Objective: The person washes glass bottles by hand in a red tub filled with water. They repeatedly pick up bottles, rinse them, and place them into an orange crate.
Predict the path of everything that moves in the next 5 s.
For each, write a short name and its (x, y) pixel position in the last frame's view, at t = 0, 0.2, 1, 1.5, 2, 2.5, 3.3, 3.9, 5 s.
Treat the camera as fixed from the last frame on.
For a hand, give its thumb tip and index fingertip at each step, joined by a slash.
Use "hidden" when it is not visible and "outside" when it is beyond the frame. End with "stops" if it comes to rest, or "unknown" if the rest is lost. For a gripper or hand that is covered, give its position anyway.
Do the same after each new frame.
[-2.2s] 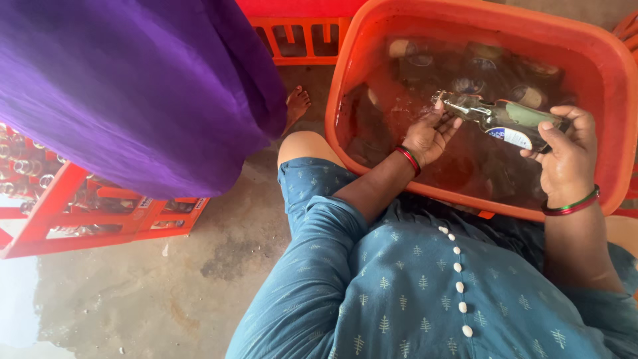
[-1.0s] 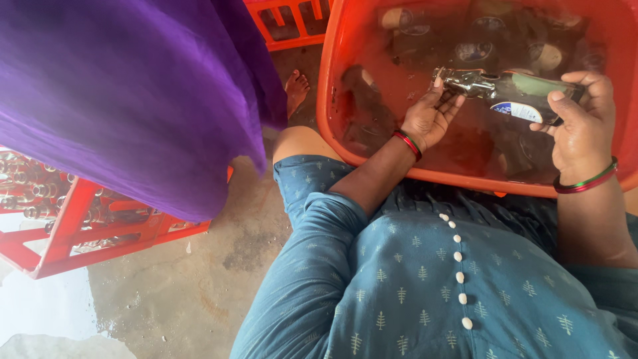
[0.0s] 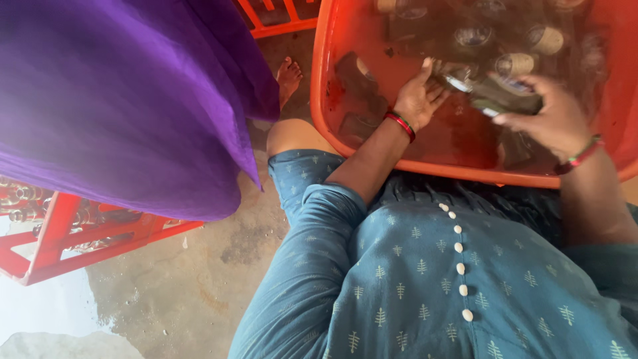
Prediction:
glass soda bottle with blue and white label: (488, 91) (462, 102) (457, 89) (490, 82) (520, 67) (534, 52) (565, 18) outside outside
left hand: (426, 64)/(437, 67) (421, 71)/(428, 75) (416, 59)/(425, 64) (465, 42)/(450, 36) (445, 33)/(453, 49) (445, 26)/(453, 36) (454, 26)/(464, 32) (453, 25)/(467, 17) unknown
right hand: (499, 120)/(511, 81) (477, 136)/(489, 102) (472, 123)/(482, 85) (487, 117)/(498, 86) (550, 94)/(553, 47) (568, 79)/(568, 30) (609, 26)/outside (616, 18)/outside outside

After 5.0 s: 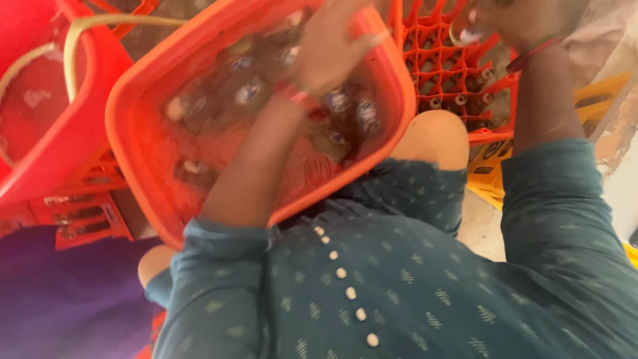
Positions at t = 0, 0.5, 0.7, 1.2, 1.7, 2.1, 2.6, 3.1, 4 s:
glass soda bottle with blue and white label: (469, 28) (469, 68) (481, 83) hidden hidden hidden hidden hidden hidden
glass soda bottle with blue and white label: (330, 138) (330, 138) (330, 138) (320, 140) (312, 137) (302, 142) (304, 143) (284, 135) (288, 102)
right hand: (472, 33)/(487, 14) (455, 77)/(475, 60) (463, 78)/(480, 68) (451, 46)/(460, 36) (352, 63)/(350, 54) (346, 106)/(341, 98) (357, 133)/(344, 121) (325, 121)/(326, 107) (320, 68)/(311, 77)

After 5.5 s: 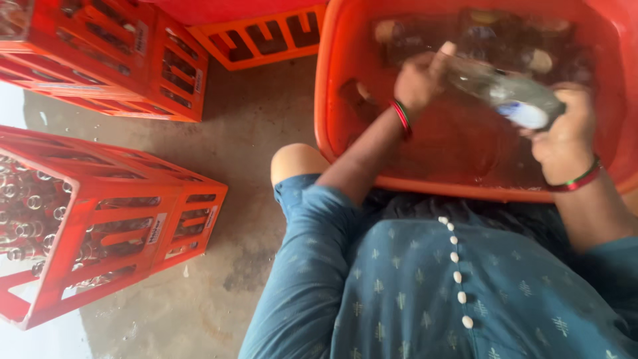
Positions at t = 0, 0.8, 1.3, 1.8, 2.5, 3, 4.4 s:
glass soda bottle with blue and white label: (503, 92) (521, 74) (516, 78) (528, 83) (539, 78) (538, 77) (524, 60)
left hand: (463, 57)/(458, 62) (465, 43)/(465, 54) (450, 49)/(449, 53) (456, 62)/(455, 67) (461, 61)/(460, 70) (461, 60)/(463, 69) (450, 46)/(450, 49)
right hand: (581, 78)/(566, 77) (590, 61)/(578, 65) (586, 70)/(581, 72) (608, 64)/(597, 65) (620, 60)/(614, 65) (614, 61)/(614, 66) (528, 96)/(567, 51)

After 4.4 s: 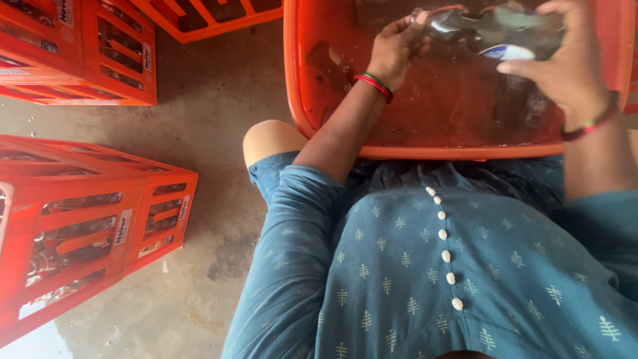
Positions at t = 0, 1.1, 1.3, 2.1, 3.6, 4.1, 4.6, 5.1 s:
glass soda bottle with blue and white label: (495, 33) (436, 81) (443, 74) (521, 45) (516, 25) (569, 35) outside (554, 109)
glass soda bottle with blue and white label: (505, 24) (505, 24) (505, 24) hidden hidden hidden hidden (448, 38)
left hand: (421, 21)/(421, 24) (385, 73)/(383, 62) (385, 65)/(384, 57) (420, 54)/(430, 46) (460, 55)/outside (536, 75)/outside (550, 43)/(562, 2) (416, 92)/(435, 54)
right hand: (501, 70)/(538, 22) (460, 107)/(476, 73) (466, 102)/(485, 60) (550, 64)/(570, 55) (576, 14)/(530, 20) outside/(632, 34) outside (543, 111)/(559, 100)

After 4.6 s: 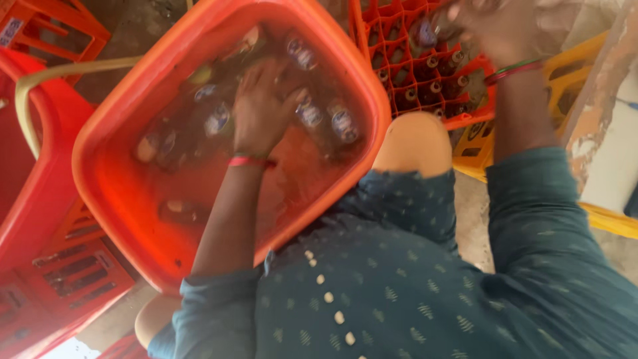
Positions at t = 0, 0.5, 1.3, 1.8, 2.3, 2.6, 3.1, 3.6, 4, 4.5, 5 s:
glass soda bottle with blue and white label: (439, 28) (409, 75) hidden hidden hidden hidden hidden hidden hidden hidden hidden
glass soda bottle with blue and white label: hidden (259, 121) (263, 140) (249, 154) (261, 124) (268, 112) (274, 114) (275, 110) (286, 103) (286, 112) (270, 125)
left hand: (301, 100)/(282, 73) (279, 161)/(268, 129) (258, 172)/(252, 157) (234, 167)/(221, 150) (220, 147)/(201, 138) (223, 142)/(215, 130) (222, 143)/(221, 133) (228, 135)/(228, 130) (233, 141)/(231, 132) (230, 148)/(233, 140) (215, 146)/(219, 138)
right hand: (450, 15)/outside (402, 83)/(407, 65) (417, 34)/(411, 28) (269, 119)/(265, 112) (260, 112)/(257, 119) (281, 85)/(282, 92) (291, 74)/(291, 86) (295, 69)/(289, 77) (298, 78)/(296, 81) (304, 78)/(296, 85) (300, 82)/(296, 88)

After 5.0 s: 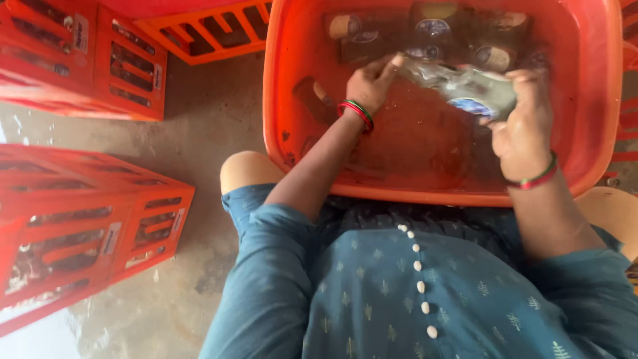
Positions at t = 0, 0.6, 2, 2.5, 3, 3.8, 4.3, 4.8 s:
glass soda bottle with blue and white label: (461, 86) (480, 78) (448, 99) (455, 101) (456, 99) (468, 98) (470, 96) (478, 92)
left hand: (411, 62)/(407, 58) (412, 67)/(416, 60) (389, 62)/(372, 71) (393, 60)/(375, 70) (395, 65)/(378, 73) (399, 71)/(381, 76) (401, 74)/(384, 79) (407, 81)/(389, 84)
right hand: (537, 71)/(525, 73) (535, 68)/(519, 67) (492, 111)/(474, 108) (500, 108)/(481, 103) (499, 106)/(491, 107) (508, 110)/(522, 87) (512, 103)/(525, 87) (522, 97)/(538, 85)

